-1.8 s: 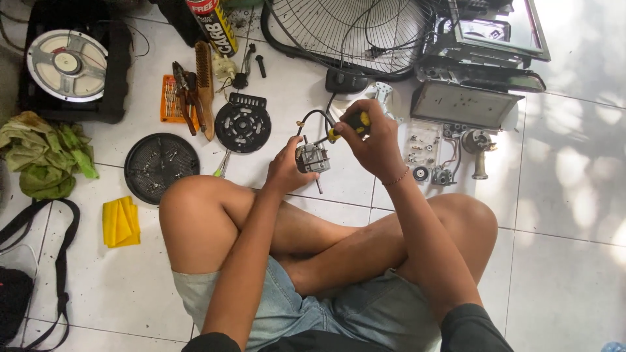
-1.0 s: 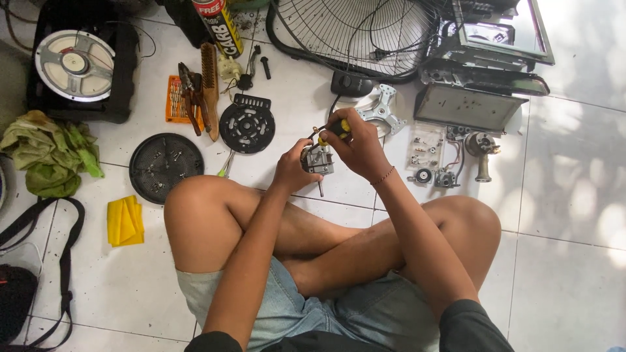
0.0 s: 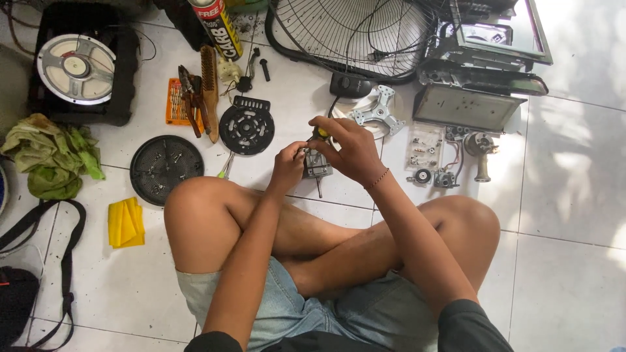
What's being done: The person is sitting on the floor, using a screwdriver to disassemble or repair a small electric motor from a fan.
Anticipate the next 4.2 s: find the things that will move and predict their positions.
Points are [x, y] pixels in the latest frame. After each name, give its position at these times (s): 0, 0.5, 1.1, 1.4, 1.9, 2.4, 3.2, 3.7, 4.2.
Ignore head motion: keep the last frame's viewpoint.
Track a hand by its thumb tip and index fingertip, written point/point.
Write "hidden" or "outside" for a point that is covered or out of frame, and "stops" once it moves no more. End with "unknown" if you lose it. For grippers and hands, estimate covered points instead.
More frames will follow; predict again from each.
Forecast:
left hand: [301, 155]/[311, 146] [302, 155]/[311, 148] [316, 175]/[312, 148] [320, 176]/[313, 149] [324, 175]/[314, 147] [321, 176]/[313, 147] [323, 176]/[315, 146] [327, 179]/[316, 148] [329, 179]/[321, 151]
right hand: [312, 142]/[311, 119] [311, 142]/[297, 130] [312, 143]/[301, 129] [317, 133]/[322, 113] [313, 144]/[308, 126] [316, 132]/[328, 111] [319, 142]/[314, 121] [305, 142]/[309, 115] [312, 146]/[302, 124]

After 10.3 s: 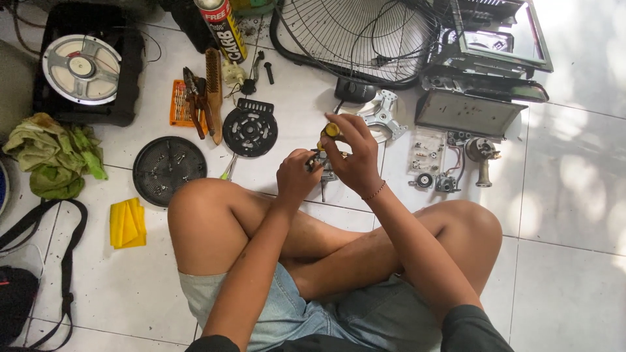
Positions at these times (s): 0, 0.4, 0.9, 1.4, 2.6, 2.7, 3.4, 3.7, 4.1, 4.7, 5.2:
right hand: [325, 135]/[325, 115] [324, 139]/[328, 124] [323, 138]/[323, 123] [319, 141]/[322, 129] [331, 136]/[329, 123] [332, 136]/[332, 124] [327, 137]/[330, 123] [336, 137]/[330, 121] [339, 136]/[333, 120] [321, 141]/[326, 120] [326, 141]/[317, 126]

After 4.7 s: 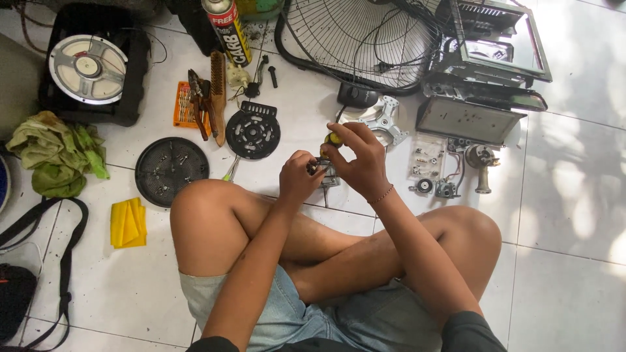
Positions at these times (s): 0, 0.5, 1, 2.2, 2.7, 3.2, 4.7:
right hand: [323, 143]/[328, 123] [328, 144]/[320, 128] [323, 150]/[319, 133] [324, 149]/[311, 134] [327, 150]/[320, 136] [323, 151]/[313, 137] [330, 146]/[332, 131]

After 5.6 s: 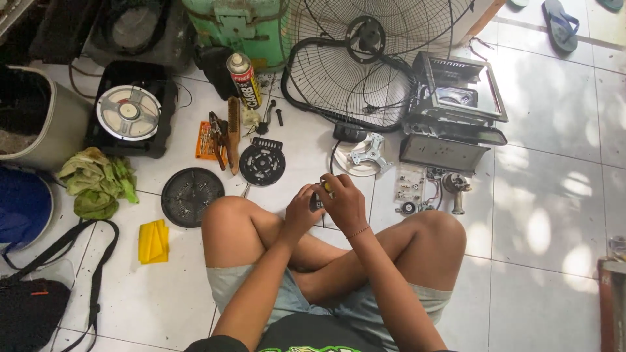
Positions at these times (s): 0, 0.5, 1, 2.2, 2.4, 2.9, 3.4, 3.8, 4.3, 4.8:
yellow and black screwdriver: [325, 187] [321, 183] [331, 180] [321, 181] [319, 180] [321, 182] [326, 185] [329, 188] [333, 191] [352, 199]
right hand: [317, 187]/[322, 176] [321, 188]/[315, 165] [323, 184]/[336, 174] [320, 184]/[317, 168] [320, 185]/[314, 169] [317, 179]/[327, 182] [316, 187]/[326, 181] [309, 181]/[328, 181] [335, 194]/[345, 196] [360, 199]/[365, 203]

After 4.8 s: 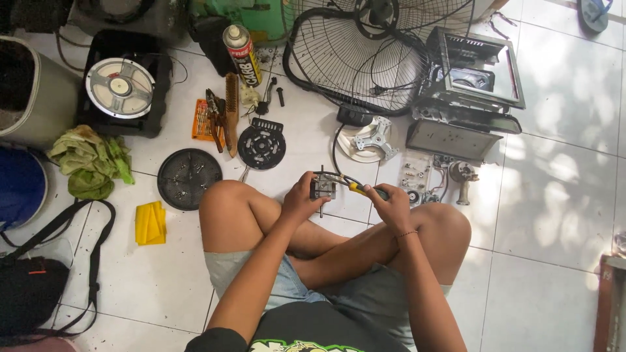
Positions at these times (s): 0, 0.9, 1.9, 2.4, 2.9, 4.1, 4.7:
yellow and black screwdriver: [358, 188] [361, 191] [362, 188] [356, 189] [358, 181] [351, 185] [334, 177]
right hand: [367, 188]/[371, 192] [369, 189]/[375, 194] [371, 185]/[377, 191] [360, 189]/[366, 191] [365, 183]/[370, 185] [350, 183]/[359, 183] [337, 183]/[338, 172]

